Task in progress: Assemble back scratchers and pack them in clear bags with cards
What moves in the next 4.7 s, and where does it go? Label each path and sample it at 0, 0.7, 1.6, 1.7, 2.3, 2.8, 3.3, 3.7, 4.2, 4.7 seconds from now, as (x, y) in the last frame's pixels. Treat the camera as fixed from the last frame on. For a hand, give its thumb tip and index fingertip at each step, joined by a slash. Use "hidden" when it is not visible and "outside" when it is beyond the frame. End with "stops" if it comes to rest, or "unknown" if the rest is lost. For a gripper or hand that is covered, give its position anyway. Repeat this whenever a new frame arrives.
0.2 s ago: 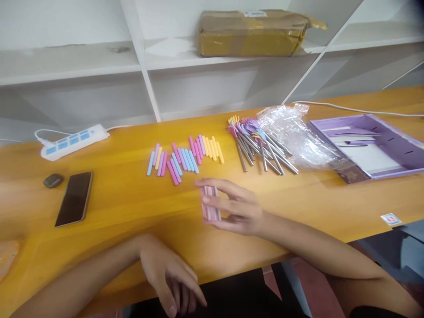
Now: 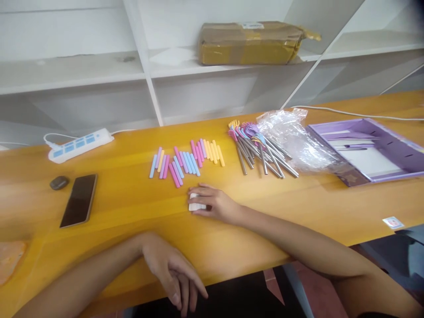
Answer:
stack of pink cards: (197, 202) (200, 198) (191, 221) (190, 219) (189, 212) (195, 209) (192, 208) (197, 207) (190, 221) (188, 219)
left hand: (175, 309)/(212, 305) (188, 223)/(197, 229) (194, 221)/(199, 214) (194, 219)/(198, 213) (196, 221)/(196, 220) (196, 253)/(200, 260) (195, 249)/(199, 258) (184, 210)/(197, 209) (179, 223)/(204, 221) (180, 219)/(196, 222)
right hand: (193, 213)/(188, 204) (198, 209)/(191, 199) (189, 232)/(182, 215) (191, 229)/(183, 215) (193, 229)/(186, 215) (198, 220)/(188, 209) (194, 219)/(188, 210) (202, 219)/(196, 206) (194, 234)/(191, 222) (195, 239)/(193, 220)

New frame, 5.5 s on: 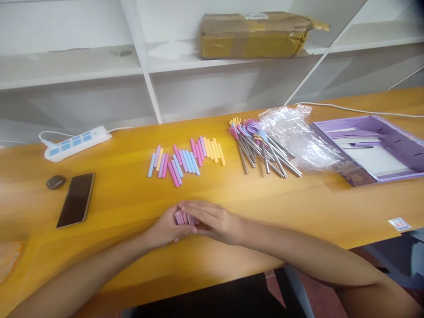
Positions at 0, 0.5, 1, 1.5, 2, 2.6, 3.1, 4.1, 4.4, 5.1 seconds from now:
stack of pink cards: (184, 218) (188, 217) (189, 220) (190, 217) (190, 219) (188, 224) (186, 254) (195, 204) (193, 207) (192, 204)
left hand: (198, 230)/(198, 213) (187, 214)/(195, 221) (187, 217)/(190, 228) (192, 220)/(193, 226) (197, 220)/(192, 228) (189, 229)/(196, 237) (187, 255)/(196, 268) (180, 216)/(172, 228) (189, 215)/(187, 196) (188, 213)/(188, 198)
right hand: (192, 232)/(183, 208) (192, 232)/(185, 205) (193, 232)/(184, 205) (192, 229)/(185, 203) (190, 231)/(184, 206) (198, 237)/(186, 205) (204, 249)/(188, 247) (203, 212)/(193, 196) (196, 211)/(189, 200) (194, 214)/(188, 197)

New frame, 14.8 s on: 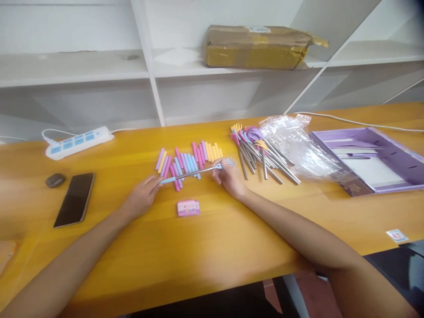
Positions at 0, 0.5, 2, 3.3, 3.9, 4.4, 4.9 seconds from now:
blue handle sleeve: (168, 180) (169, 182) (176, 194) hidden hidden (35, 122) (66, 132)
telescopic back scratcher with blue claw: (201, 171) (201, 174) (198, 190) (215, 107) (272, 88) (249, 87) (252, 95)
left hand: (160, 185)/(166, 179) (161, 187)/(167, 181) (169, 198)/(178, 194) (115, 140)/(112, 149) (60, 131)/(48, 144) (28, 108)/(33, 106) (59, 129)/(69, 138)
right hand: (223, 160)/(214, 167) (220, 165)/(208, 172) (211, 185)/(194, 192) (327, 46)/(268, 90) outside outside outside/(423, 53)

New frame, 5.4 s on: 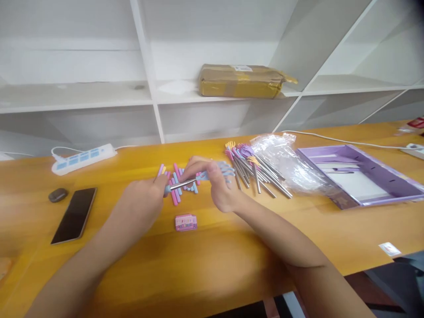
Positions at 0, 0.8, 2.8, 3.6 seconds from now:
blue handle sleeve: (167, 189) (164, 184) (85, 154) (170, 182)
telescopic back scratcher with blue claw: (192, 180) (192, 181) (256, 126) (193, 176)
left hand: (159, 191)/(166, 191) (150, 183)/(157, 187) (83, 154)/(85, 157) (158, 185)/(164, 190)
right hand: (212, 165)/(179, 187) (208, 176)/(202, 179) unknown

